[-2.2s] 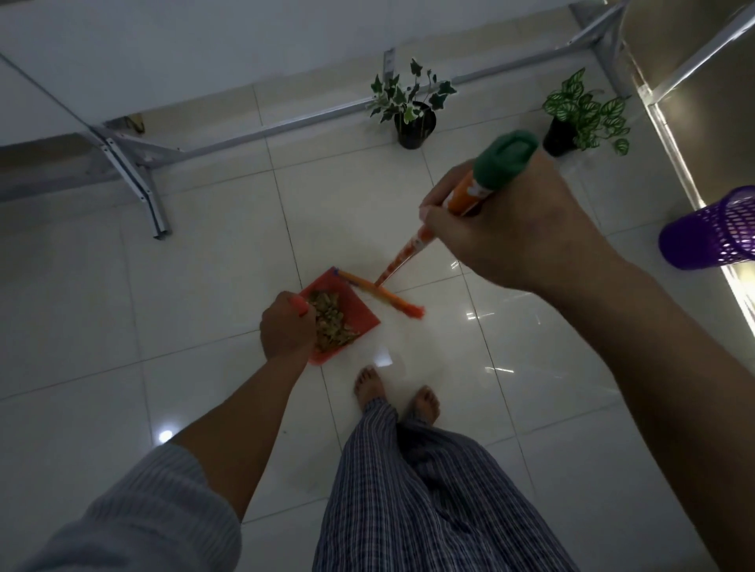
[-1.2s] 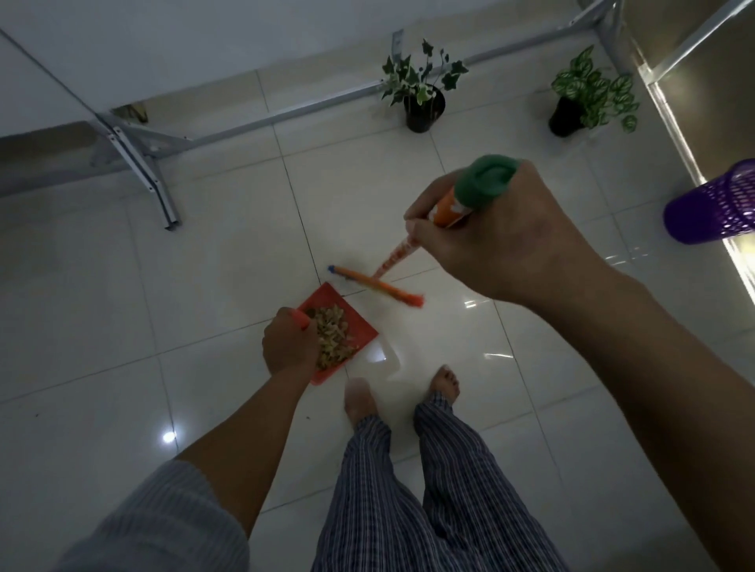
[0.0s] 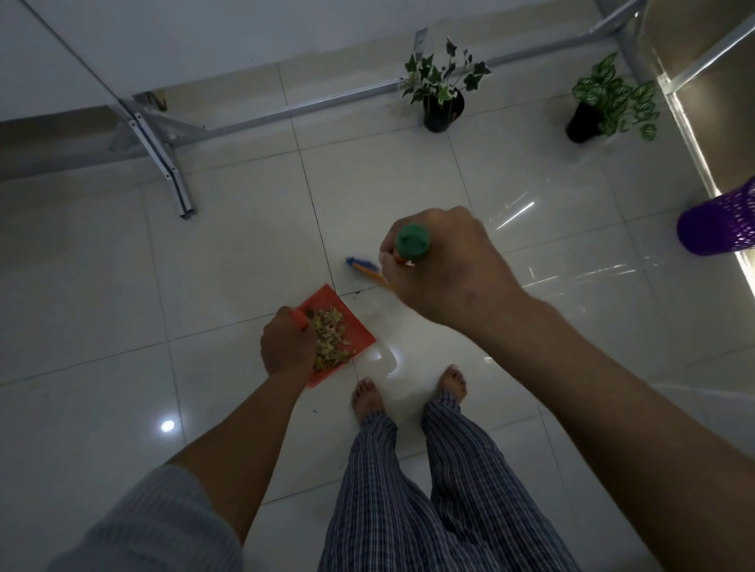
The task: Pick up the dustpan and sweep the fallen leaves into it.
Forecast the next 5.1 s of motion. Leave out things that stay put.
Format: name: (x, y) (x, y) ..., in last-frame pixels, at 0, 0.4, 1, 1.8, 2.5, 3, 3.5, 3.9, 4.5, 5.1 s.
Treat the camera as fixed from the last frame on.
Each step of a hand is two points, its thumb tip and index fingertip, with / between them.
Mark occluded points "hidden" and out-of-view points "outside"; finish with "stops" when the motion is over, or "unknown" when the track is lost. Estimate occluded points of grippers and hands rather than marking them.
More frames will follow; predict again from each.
red dustpan with yellow handle: (330, 334) (326, 335) (327, 335) (335, 337) (356, 355) (336, 371) (284, 364) (274, 366) (240, 421) (169, 448)
orange broom with green cap: (390, 265) (381, 275) (377, 290) (405, 290) (448, 333) (424, 364) (317, 385) (316, 396) (235, 515) outside
pile of dry leaves: (329, 337) (325, 337) (326, 339) (331, 343) (352, 361) (331, 376) (278, 369) (268, 369) (234, 423) (164, 450)
left hand: (302, 322)/(301, 321) (300, 324)/(295, 323) (308, 322)/(300, 325) (306, 329)/(304, 327) (324, 350)/(321, 344) (297, 353)/(295, 347) (259, 351)/(257, 350) (244, 351)/(242, 345) (208, 392)/(210, 385) (138, 433)/(143, 429)
right hand: (392, 251)/(392, 262) (383, 243)/(385, 248) (379, 261)/(384, 270) (407, 254)/(409, 266) (452, 309)/(454, 323) (441, 324)/(443, 337) (337, 370)/(331, 375) (332, 371)/(342, 378) (246, 477)/(267, 483) (154, 545)/outside

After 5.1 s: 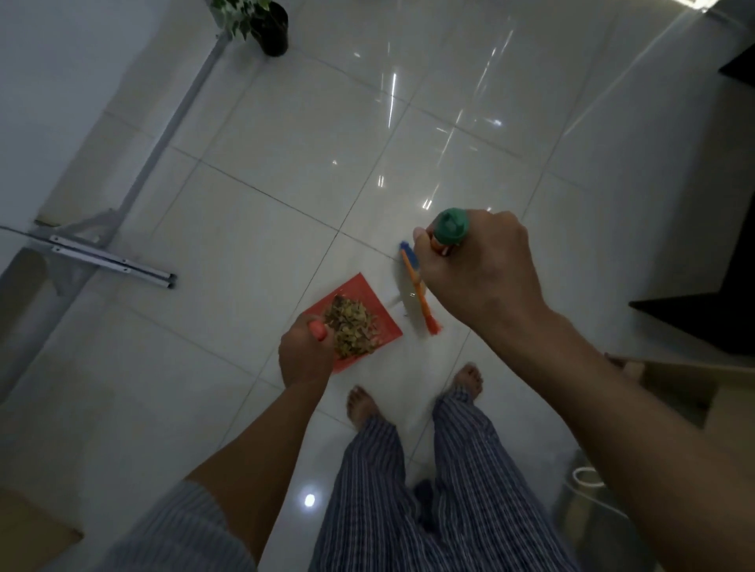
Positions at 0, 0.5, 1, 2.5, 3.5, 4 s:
red dustpan with yellow handle: (352, 322) (340, 343) (345, 352) (325, 264) (448, 90) outside
orange broom with green cap: (423, 269) (413, 300) (402, 358) (370, 170) outside outside
pile of dry leaves: (350, 327) (339, 347) (344, 355) (324, 269) (443, 93) outside
left hand: (322, 331)/(322, 328) (320, 353)/(321, 346) (329, 359)/(327, 355) (287, 257)/(284, 259) (414, 35)/(407, 40) outside
right hand: (424, 230)/(438, 262) (422, 255)/(434, 272) (400, 319)/(411, 335) (372, 164)/(371, 172) outside outside

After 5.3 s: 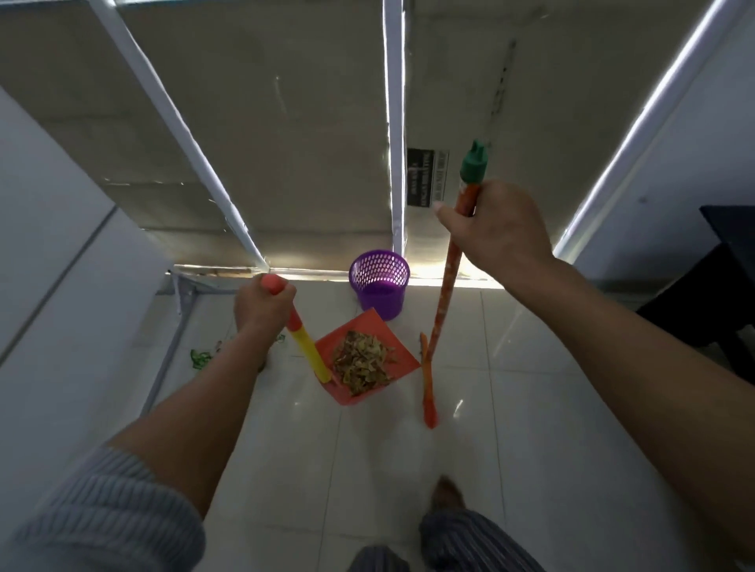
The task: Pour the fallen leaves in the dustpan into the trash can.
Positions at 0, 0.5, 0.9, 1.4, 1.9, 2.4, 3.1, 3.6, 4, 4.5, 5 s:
red dustpan with yellow handle: (360, 357) (360, 229) (358, 195) (372, 199) (370, 196) (360, 191) (359, 175) (361, 182) (361, 182) (362, 184) (358, 192)
orange broom with green cap: (448, 285) (433, 167) (416, 154) (410, 171) (407, 182) (403, 159) (403, 145) (399, 130) (400, 135) (405, 140) (399, 145)
pile of dry leaves: (361, 361) (360, 247) (357, 219) (372, 226) (373, 225) (363, 220) (365, 207) (367, 212) (364, 210) (377, 227) (377, 237)
left hand: (290, 286)/(289, 288) (299, 164)/(299, 166) (336, 162)/(335, 161) (349, 173)/(347, 171) (339, 174)/(334, 173) (342, 164)/(338, 168) (357, 187)/(357, 185) (362, 207)/(367, 196) (363, 212)/(367, 200) (369, 228)/(376, 213) (366, 241)/(373, 225)
right hand: (437, 201)/(458, 231) (414, 78)/(441, 107) (403, 91)/(416, 106) (406, 141)/(405, 146) (398, 161)/(396, 161) (398, 132)/(398, 137) (399, 113)/(399, 118) (392, 93)/(394, 97) (394, 97)/(396, 101) (401, 104)/(402, 111) (393, 113)/(395, 119)

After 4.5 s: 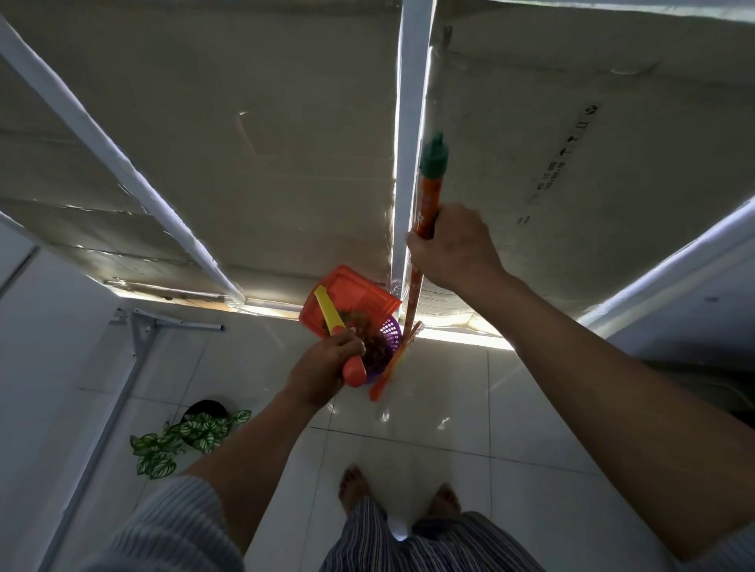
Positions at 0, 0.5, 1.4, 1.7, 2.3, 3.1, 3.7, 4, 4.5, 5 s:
red dustpan with yellow handle: (347, 305) (342, 312) (324, 304) (327, 308) (365, 394) (403, 412) (390, 427) (393, 437) (393, 437) (391, 448)
orange broom with green cap: (415, 284) (405, 292) (387, 289) (393, 293) (436, 338) (421, 353) (418, 365) (414, 376) (423, 367) (417, 383)
left hand: (352, 375)/(363, 357) (347, 391)/(359, 369) (335, 381)/(345, 363) (328, 360)/(333, 343) (361, 362)/(349, 365) (384, 393)/(372, 397) (378, 409)/(368, 407) (375, 416)/(364, 413) (376, 430)/(367, 425) (369, 439)/(360, 432)
right hand: (414, 229)/(414, 234) (399, 240)/(402, 246) (390, 243)/(391, 257) (393, 245)/(393, 254) (424, 319)/(408, 321) (414, 329)/(405, 328) (414, 358)/(419, 360) (412, 363)/(405, 364) (421, 356)/(414, 359) (407, 360)/(406, 358)

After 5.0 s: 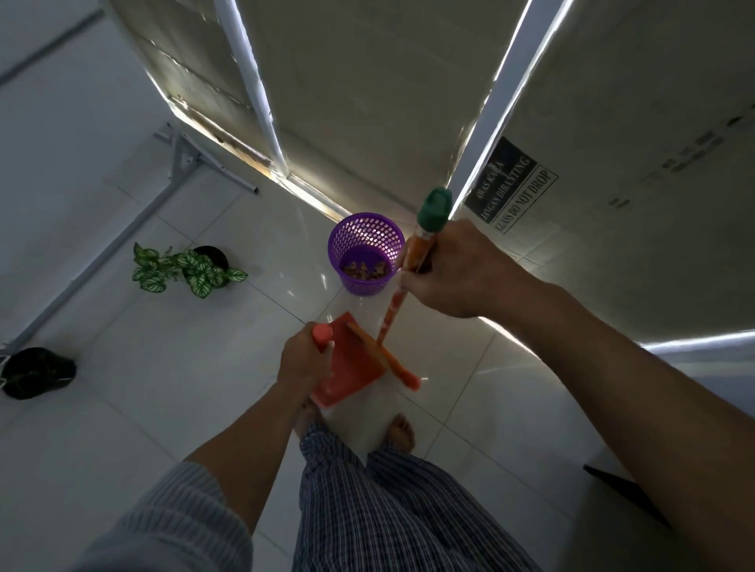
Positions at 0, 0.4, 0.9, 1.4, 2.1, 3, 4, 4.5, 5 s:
red dustpan with yellow handle: (347, 362) (321, 358) (300, 315) (322, 177) (328, 176) (352, 204) (272, 272) (1, 503) outside
orange broom with green cap: (395, 303) (429, 265) (444, 228) (436, 169) (416, 163) (434, 199) (393, 277) (23, 419) outside
left hand: (330, 343)/(325, 333) (281, 320)/(279, 314) (253, 208)/(249, 202) (282, 115)/(286, 102) (293, 273)/(314, 254) (299, 329)/(327, 311) (248, 246)/(242, 228) outside outside
right hand: (396, 273)/(397, 270) (420, 196)/(436, 209) (446, 134)/(454, 148) (460, 79)/(457, 93) (433, 88)/(438, 100) (445, 120)/(447, 132) (369, 197)/(383, 200) outside unknown

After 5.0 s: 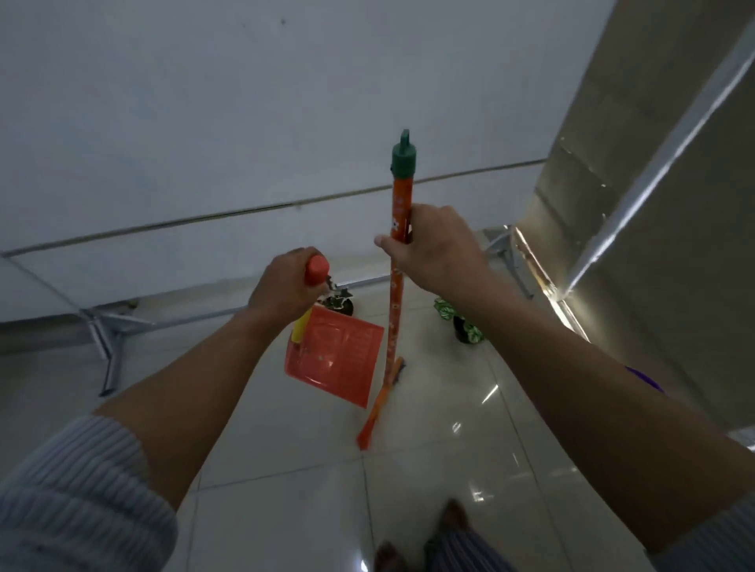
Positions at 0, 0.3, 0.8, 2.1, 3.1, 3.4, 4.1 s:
red dustpan with yellow handle: (332, 355) (258, 330) (160, 314) (121, 280) (86, 265) (74, 260) (74, 260)
orange broom with green cap: (395, 297) (292, 258) (185, 216) (97, 215) (54, 213) (68, 220) (96, 218)
left hand: (324, 288)/(324, 269) (239, 268)/(231, 249) (136, 257)/(132, 246) (114, 252)/(120, 247) (93, 241)/(102, 228) (80, 221)/(86, 218) (102, 208)/(107, 208)
right hand: (372, 235)/(391, 243) (262, 207)/(281, 208) (148, 177)/(165, 176) (93, 198)/(106, 205) (50, 195)/(62, 201) (54, 191)/(61, 194) (80, 181)/(95, 184)

